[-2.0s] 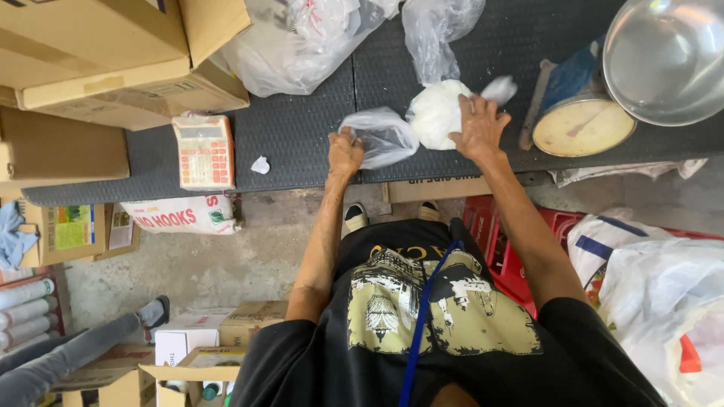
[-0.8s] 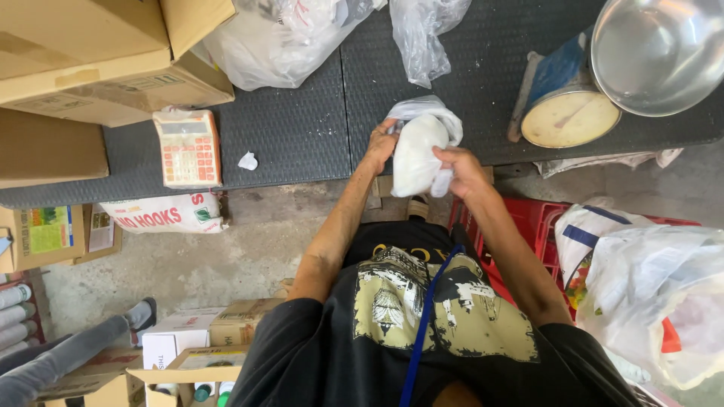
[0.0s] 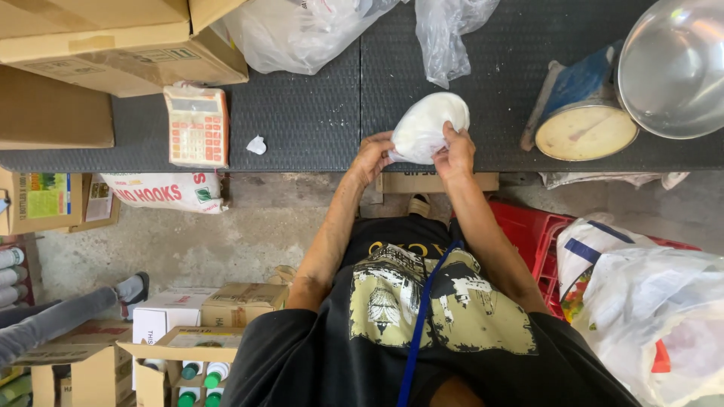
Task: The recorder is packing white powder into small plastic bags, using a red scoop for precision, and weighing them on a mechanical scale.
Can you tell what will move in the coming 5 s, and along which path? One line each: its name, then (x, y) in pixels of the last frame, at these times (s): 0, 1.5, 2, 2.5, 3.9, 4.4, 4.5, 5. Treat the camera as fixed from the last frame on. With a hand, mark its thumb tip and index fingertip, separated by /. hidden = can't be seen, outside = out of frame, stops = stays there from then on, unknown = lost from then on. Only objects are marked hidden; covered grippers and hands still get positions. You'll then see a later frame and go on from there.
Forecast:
clear plastic outer bag: (425, 131) (412, 123) (406, 106) (394, 111) (384, 107) (401, 107) (403, 104) (415, 40)
small bag filled with white powder: (431, 124) (420, 119) (409, 105) (399, 110) (392, 106) (399, 108) (400, 105) (414, 52)
clear plastic bag: (447, 33) (447, 33) (447, 33) outside (222, 132) (291, 113) stops
left hand: (394, 143)/(396, 132) (400, 129)/(390, 119) (376, 96)/(384, 98) (366, 110)/(372, 109) (233, 108)/(223, 91) (370, 102)/(331, 68) (395, 114)/(359, 87) (379, 7)/(388, 12)
right hand: (449, 122)/(447, 117) (451, 101)/(475, 85) (441, 83)/(435, 87) (405, 48)/(417, 29) (405, 125)/(441, 76) (430, 98)/(426, 89) (428, 93)/(425, 85) (455, 33)/(446, 23)

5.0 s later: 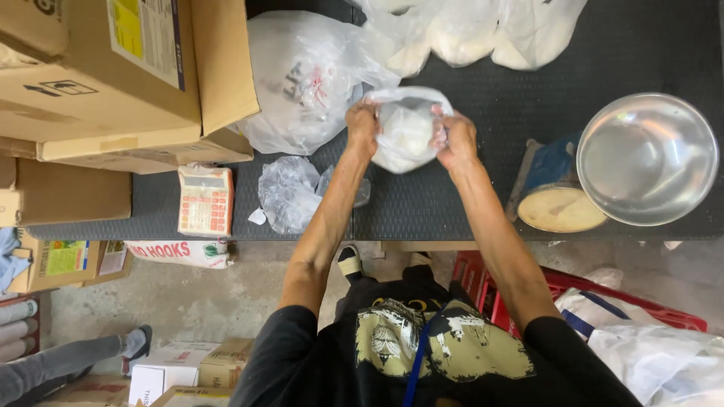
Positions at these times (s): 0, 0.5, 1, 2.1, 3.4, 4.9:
clear plastic outer bag: (405, 127) (407, 81) stops
small bag filled with white powder: (405, 136) (404, 90) (403, 97) stops
clear plastic bag: (294, 193) (294, 193) (301, 172) (393, 216) (492, 283) (499, 264)
left hand: (371, 99)/(379, 102) (377, 58)/(380, 59) (300, 193)/(295, 178) (398, 248)/(406, 242) (496, 317)/(508, 299) (482, 280)/(498, 267)
right hand: (441, 122)/(432, 113) (442, 72)/(439, 74) (399, 168)/(399, 162) (413, 259)/(444, 232) (559, 333)/(542, 313) (579, 317)/(563, 295)

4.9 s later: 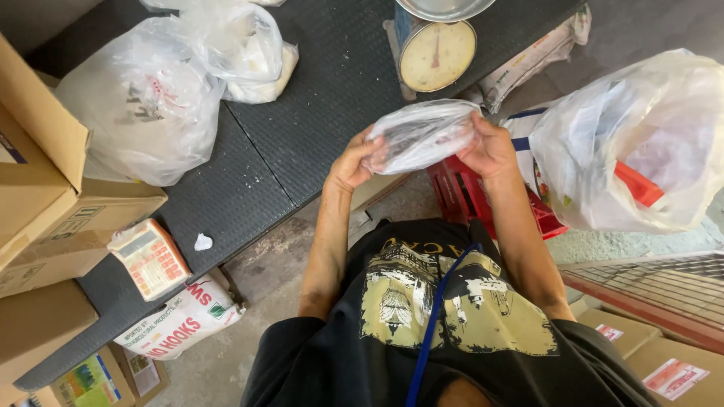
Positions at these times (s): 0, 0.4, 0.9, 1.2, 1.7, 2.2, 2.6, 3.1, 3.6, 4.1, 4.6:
clear plastic bag: (421, 136) (414, 139) (404, 125) (398, 129) (380, 130) (384, 127) (380, 123) (447, 129) (542, 133) (553, 120) (550, 121)
red plastic scoop: (638, 184) (638, 184) (638, 184) (638, 184) (638, 184) (638, 184) (638, 184) (638, 184) (618, 170) (645, 155) (627, 116)
large white plastic-lined sack: (628, 147) (628, 147) (628, 147) (628, 147) (628, 147) (628, 147) (628, 147) (628, 147) (599, 155) (582, 142) (576, 144)
left hand: (381, 138)/(392, 123) (371, 133)/(376, 119) (368, 141)/(372, 136) (378, 143)/(383, 134) (354, 138)/(348, 129) (363, 143)/(358, 129) (357, 145)/(351, 115) (409, 129)/(420, 105) (563, 134)/(532, 124) (582, 156)/(571, 121) (578, 156)/(579, 121)
right hand: (475, 113)/(456, 108) (456, 130)/(450, 112) (430, 138)/(438, 83) (436, 136)/(426, 119) (417, 141)/(406, 136) (413, 133)/(408, 105) (411, 127)/(399, 105) (510, 148)/(519, 121) (637, 188)/(650, 170) (684, 161)/(689, 151) (648, 124)/(660, 115)

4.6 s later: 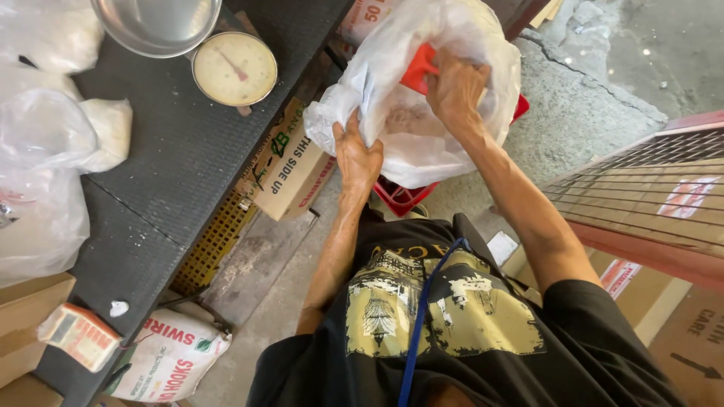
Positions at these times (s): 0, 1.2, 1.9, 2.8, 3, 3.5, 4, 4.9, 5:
clear plastic bag: (327, 120) (339, 113) (334, 120) (330, 125) (337, 128) (414, 106) (351, 131) stops
red plastic scoop: (422, 68) (442, 55) (425, 102) (439, 55) (451, 79) (466, 104) (481, 129) (465, 120) (462, 132)
large white plastic-lined sack: (428, 90) (448, 86) (435, 85) (431, 87) (433, 90) (500, 88) (470, 105) (454, 103) (455, 104)
left hand: (370, 141)/(355, 107) (381, 138)/(364, 104) (373, 135)/(356, 105) (381, 143)/(368, 104) (375, 139)/(353, 107) (533, 140)/(534, 84) (410, 140)/(397, 97) (403, 138)/(385, 105) (409, 140)/(392, 106)
right hand: (431, 77)/(437, 64) (456, 56)/(449, 53) (435, 97)/(431, 98) (461, 54)/(453, 50) (483, 71)/(476, 75) (511, 136)/(510, 123) (509, 142)/(505, 136) (494, 137)/(492, 129) (491, 133)/(488, 127)

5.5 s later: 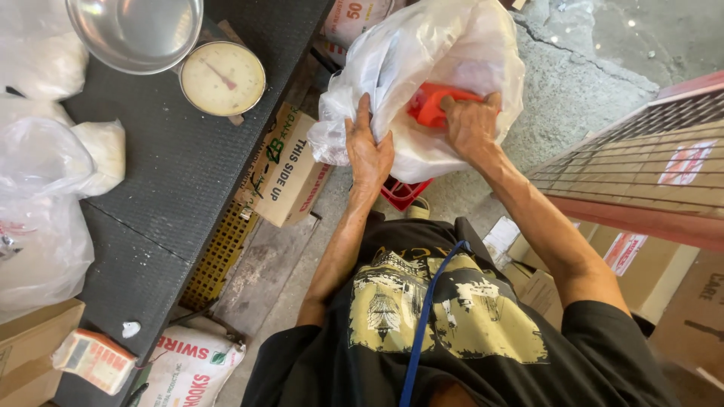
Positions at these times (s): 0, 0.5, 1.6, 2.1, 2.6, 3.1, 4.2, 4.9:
clear plastic bag: (331, 132) (378, 149) (317, 153) (328, 148) (342, 108) (361, 73) (402, 125) (393, 117)
red plastic scoop: (437, 105) hidden (451, 120) (463, 118) (465, 123) (486, 141) (434, 114) (434, 124)
large white plastic-lined sack: (430, 84) (450, 87) (412, 95) (417, 93) (389, 96) stops
left hand: (385, 130)/(363, 95) (464, 147)/(448, 109) (363, 122)/(348, 108) (373, 116)/(341, 108) (347, 91)/(293, 32) (354, 65)/(344, 49) (376, 141)/(375, 126) (379, 127)/(383, 124)
right hand: (451, 112)/(447, 113) (431, 117)/(446, 102) (475, 144)/(489, 138) (480, 141)/(497, 138) (483, 148)/(501, 145) (509, 172)/(525, 170) (440, 125)/(438, 127) (459, 129)/(455, 131)

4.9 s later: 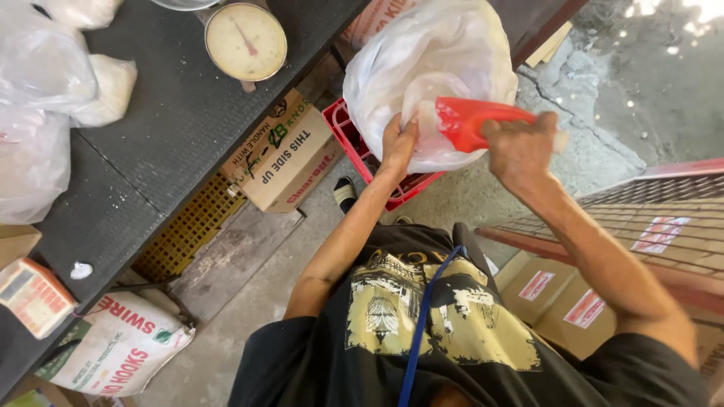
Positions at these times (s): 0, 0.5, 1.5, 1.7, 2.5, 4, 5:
clear plastic bag: (432, 111) (451, 73) (409, 50) (369, 43) outside outside outside
red plastic scoop: (475, 122) (529, 110) (454, 114) stops
left hand: (417, 115)/(420, 115) (449, 51)/(463, 59) (381, 11)/(401, 17) outside outside outside outside
right hand: (493, 136)/(489, 137) (545, 141)/(560, 142) (446, 52)/(443, 46) (391, 54)/(385, 56) outside outside outside

